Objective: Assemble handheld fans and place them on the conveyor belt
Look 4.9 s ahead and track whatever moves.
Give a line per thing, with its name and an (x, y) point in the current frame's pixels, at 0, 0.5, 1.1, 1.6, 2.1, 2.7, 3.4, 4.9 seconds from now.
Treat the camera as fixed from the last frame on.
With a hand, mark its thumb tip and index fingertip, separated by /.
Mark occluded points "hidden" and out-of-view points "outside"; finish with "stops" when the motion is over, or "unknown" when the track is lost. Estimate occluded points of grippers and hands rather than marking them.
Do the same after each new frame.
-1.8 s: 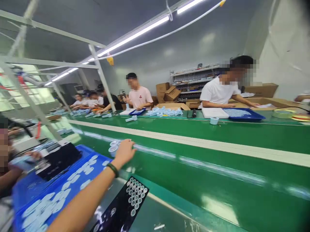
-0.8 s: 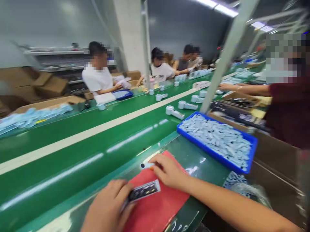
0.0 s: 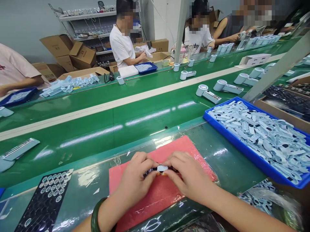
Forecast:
light blue handheld fan: (157, 170) (157, 173) (156, 171) (157, 170) (158, 171) (164, 176) (164, 180) (142, 113)
small light blue cover plate: (162, 168) (161, 172) (159, 170) (162, 169) (162, 169) (165, 177) (166, 179) hidden
left hand: (157, 170)/(160, 170) (158, 175)/(161, 171) (159, 172)/(159, 169) (159, 172)/(159, 169) (158, 172)/(158, 169) (160, 181)/(160, 179) (158, 189)/(164, 179) unknown
right hand: (166, 168)/(164, 171) (168, 168)/(166, 171) (167, 172)/(160, 170) (168, 174)/(165, 178) (166, 172)/(162, 176) (161, 184)/(162, 170) (168, 184)/(162, 174) (176, 87)/(174, 81)

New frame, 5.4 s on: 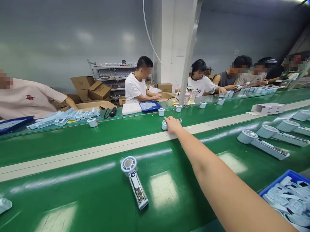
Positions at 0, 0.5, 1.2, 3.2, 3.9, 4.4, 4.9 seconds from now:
light blue handheld fan: (168, 124) (152, 222) hidden hidden hidden hidden hidden
right hand: (166, 127)/(166, 121) (151, 191)/(145, 159) unknown

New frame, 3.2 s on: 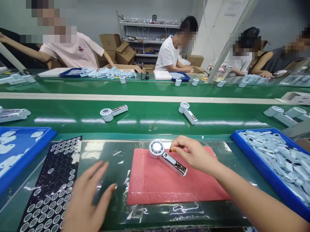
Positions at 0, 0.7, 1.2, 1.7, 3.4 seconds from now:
light blue handheld fan: (167, 158) (171, 156) (171, 155) (171, 155) (208, 97)
right hand: (175, 147)/(172, 151) (169, 152)/(169, 153) (169, 151)/(168, 152) (170, 153)/(169, 155) (244, 124)/(242, 125)

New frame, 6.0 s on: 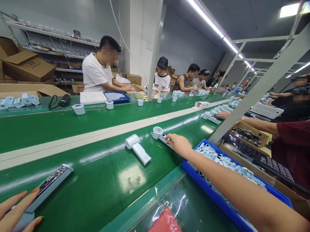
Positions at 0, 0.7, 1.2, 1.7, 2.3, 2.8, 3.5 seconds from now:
small light blue cover plate: hidden hidden (192, 160) outside outside outside outside
right hand: (168, 142)/(166, 139) (184, 138)/(184, 140) (194, 164)/(194, 165) outside outside outside outside

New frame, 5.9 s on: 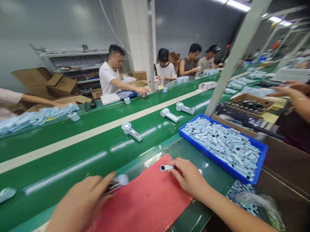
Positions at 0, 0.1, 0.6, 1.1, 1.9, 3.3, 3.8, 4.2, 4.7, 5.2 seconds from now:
light blue handheld fan: hidden (143, 192) (135, 204) (142, 203) (151, 214) (129, 130) stops
light blue handheld fan: hidden outside outside outside outside hidden hidden hidden (139, 198) (141, 195)
small light blue cover plate: (167, 168) (165, 171) (145, 196) (147, 201) (152, 210) hidden hidden hidden hidden hidden
small light blue cover plate: hidden hidden hidden hidden hidden hidden hidden (168, 166) (146, 191) (148, 192)
right hand: (171, 170)/(168, 171) (171, 172)/(166, 172) (151, 195)/(149, 196) (152, 200)/(147, 196) (155, 217)/(146, 206) (196, 131)/(194, 132) (164, 164)/(165, 161) (172, 169)/(168, 164) (153, 193)/(149, 192) (152, 193)/(149, 194)

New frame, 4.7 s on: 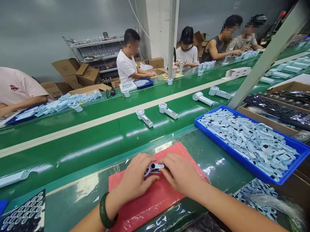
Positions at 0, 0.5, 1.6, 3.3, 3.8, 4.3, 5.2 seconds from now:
light blue handheld fan: (151, 169) (153, 167) (160, 179) hidden hidden (137, 120) (137, 120)
light blue handheld fan: (14, 179) (14, 179) (14, 179) hidden hidden hidden (153, 176)
small light blue cover plate: (157, 166) (158, 167) (161, 178) hidden hidden hidden hidden
small light blue cover plate: hidden hidden hidden hidden hidden (180, 155) (159, 175)
left hand: (156, 175)/(157, 164) (155, 168)/(156, 168) (156, 183)/(161, 174) unknown
right hand: (163, 169)/(160, 167) (162, 168)/(160, 168) (165, 183)/(158, 174) (209, 116)/(211, 114) unknown

